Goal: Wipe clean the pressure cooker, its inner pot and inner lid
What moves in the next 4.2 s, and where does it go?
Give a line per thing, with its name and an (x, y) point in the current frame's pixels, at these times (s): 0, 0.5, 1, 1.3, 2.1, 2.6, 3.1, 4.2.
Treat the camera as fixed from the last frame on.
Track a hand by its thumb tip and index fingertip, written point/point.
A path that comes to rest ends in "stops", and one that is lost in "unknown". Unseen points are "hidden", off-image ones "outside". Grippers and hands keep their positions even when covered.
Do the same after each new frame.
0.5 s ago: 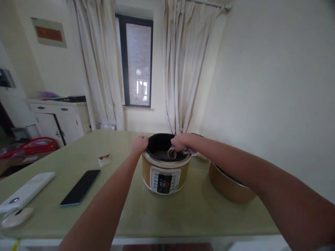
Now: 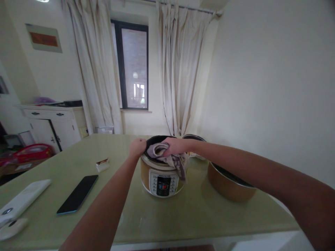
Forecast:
gray-brown patterned cloth: (169, 156) (152, 159) (176, 155) (167, 141) (160, 151) (168, 155) (161, 139) (168, 156)
right hand: (163, 156)/(159, 154) (153, 162)/(151, 154) (175, 155)/(174, 154) (158, 149)/(156, 149) (153, 150)/(154, 150) (163, 163)/(165, 161) (155, 145)/(157, 146) (169, 157)/(166, 157)

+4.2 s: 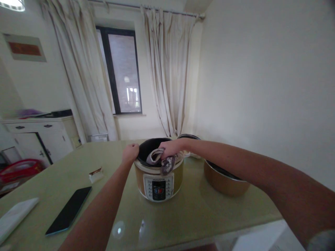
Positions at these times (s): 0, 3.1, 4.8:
gray-brown patterned cloth: (162, 160) (160, 149) (202, 189)
left hand: (136, 145)/(139, 148) (136, 146)/(139, 148) (181, 183)/(177, 176)
right hand: (162, 160)/(160, 160) (152, 148)/(153, 151) (215, 194)/(214, 176)

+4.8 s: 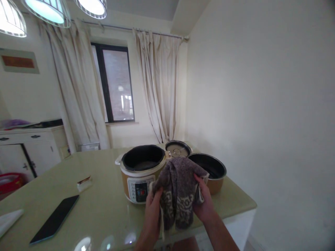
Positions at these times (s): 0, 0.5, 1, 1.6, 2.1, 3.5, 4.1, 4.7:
gray-brown patterned cloth: (178, 188) (173, 208) (171, 213) (174, 212) (170, 218) (180, 193) stops
copper-colored inner pot: (209, 172) (209, 172) (209, 172) (209, 172) (209, 172) (209, 172) (209, 166) (140, 141)
left hand: (160, 184)/(159, 178) (160, 196)/(158, 194) (155, 202)/(153, 203) (156, 219)/(158, 206) (150, 209)/(148, 206) (185, 201)/(183, 187) (151, 180)/(153, 169) (116, 150)/(122, 148)
right hand: (186, 190)/(189, 176) (193, 179)/(188, 180) (189, 194)/(189, 187) (191, 203)/(193, 194) (191, 197)/(189, 195) (191, 178)/(187, 169) (208, 172)/(211, 171) (147, 146)/(154, 144)

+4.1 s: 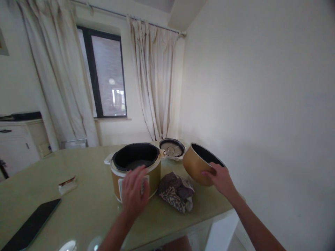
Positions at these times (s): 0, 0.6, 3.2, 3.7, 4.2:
copper-colored inner pot: (203, 165) (134, 139) (138, 155) stops
white and brown pressure cooker lid: (172, 149) (172, 149) (174, 149) (187, 128) (152, 129)
left hand: (145, 180)/(147, 168) (105, 148)/(113, 146) (127, 148)/(127, 145) (128, 146)/(129, 147) (144, 137)/(139, 129)
right hand: (202, 170)/(205, 169) (141, 145)/(148, 142) (179, 154)/(178, 154) (197, 137)/(195, 137) (173, 141)/(167, 143)

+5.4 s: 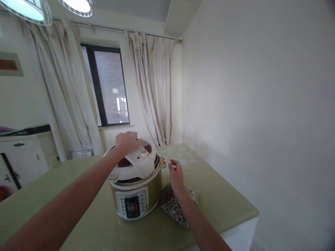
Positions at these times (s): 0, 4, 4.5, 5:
right hand: (170, 162)/(170, 160) (129, 151)/(131, 148) (128, 150)/(133, 146) unknown

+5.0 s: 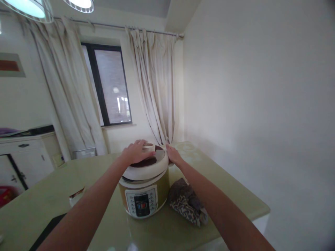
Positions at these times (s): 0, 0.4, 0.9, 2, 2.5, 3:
left hand: (153, 151)/(146, 144) (151, 148)/(149, 149) (149, 147)/(147, 149) (153, 148)/(152, 151) (151, 145)/(147, 148) (128, 156)/(122, 144)

